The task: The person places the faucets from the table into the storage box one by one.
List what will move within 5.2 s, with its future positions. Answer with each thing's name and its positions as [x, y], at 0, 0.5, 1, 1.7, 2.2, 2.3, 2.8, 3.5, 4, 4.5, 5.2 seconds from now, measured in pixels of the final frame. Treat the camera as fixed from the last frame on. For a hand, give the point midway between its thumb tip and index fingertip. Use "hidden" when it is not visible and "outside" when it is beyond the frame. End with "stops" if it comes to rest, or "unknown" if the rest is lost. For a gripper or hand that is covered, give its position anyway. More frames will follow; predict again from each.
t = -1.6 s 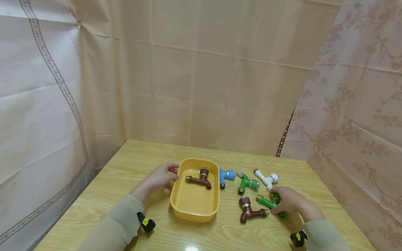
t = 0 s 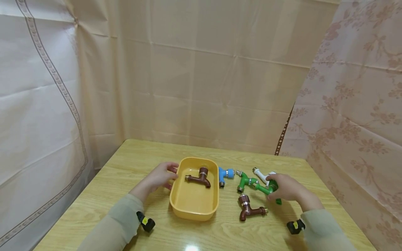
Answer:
green faucet: [269, 191] [269, 188] [268, 185] [264, 183] [259, 181] [257, 180] [251, 177] [240, 175] [233, 174] [226, 173] [218, 175]
right hand: [267, 189] [266, 185] [265, 183] [261, 181] [255, 178] [254, 178] [248, 175] [238, 172] [231, 170] [225, 170] [217, 172]

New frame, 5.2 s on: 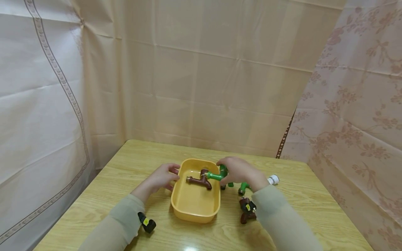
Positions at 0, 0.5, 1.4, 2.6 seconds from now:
green faucet: [220, 177] [213, 179] [202, 184] [201, 198]
right hand: [218, 174] [212, 176] [201, 182] [201, 183]

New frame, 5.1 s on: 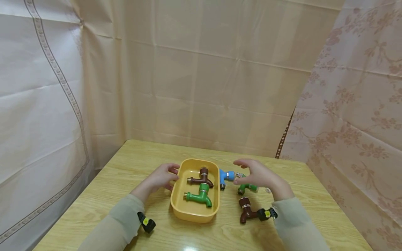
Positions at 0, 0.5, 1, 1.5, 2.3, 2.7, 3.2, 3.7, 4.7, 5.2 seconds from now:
right hand: [233, 171] [238, 175] [243, 180] [247, 188] [251, 197] [253, 202] [254, 205] [253, 205] [253, 207] [253, 209]

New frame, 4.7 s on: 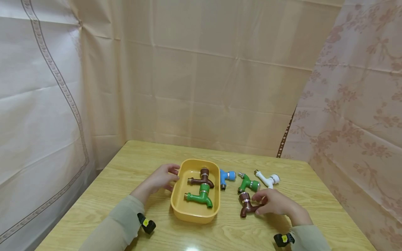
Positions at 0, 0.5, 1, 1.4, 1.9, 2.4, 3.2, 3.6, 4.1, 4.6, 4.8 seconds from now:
brown faucet: [249, 207] [248, 207] [248, 207] [248, 207] [250, 206] [250, 203] [253, 187] [255, 186] [252, 185] [247, 183] [244, 181]
right hand: [254, 207] [254, 210] [255, 211] [255, 211] [256, 210] [256, 206] [258, 190] [259, 187] [257, 187] [252, 185] [249, 182]

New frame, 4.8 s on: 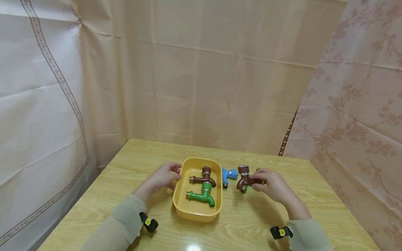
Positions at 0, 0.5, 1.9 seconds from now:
brown faucet: [246, 180] [237, 173] [220, 160]
right hand: [252, 181] [243, 175] [225, 162]

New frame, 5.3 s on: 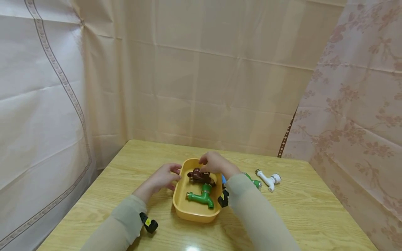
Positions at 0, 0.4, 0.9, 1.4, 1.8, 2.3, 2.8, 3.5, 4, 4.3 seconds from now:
right hand: [200, 167] [201, 164] [204, 158] [211, 153] [217, 150] [227, 153] [235, 154] [245, 155] [247, 159] [249, 163]

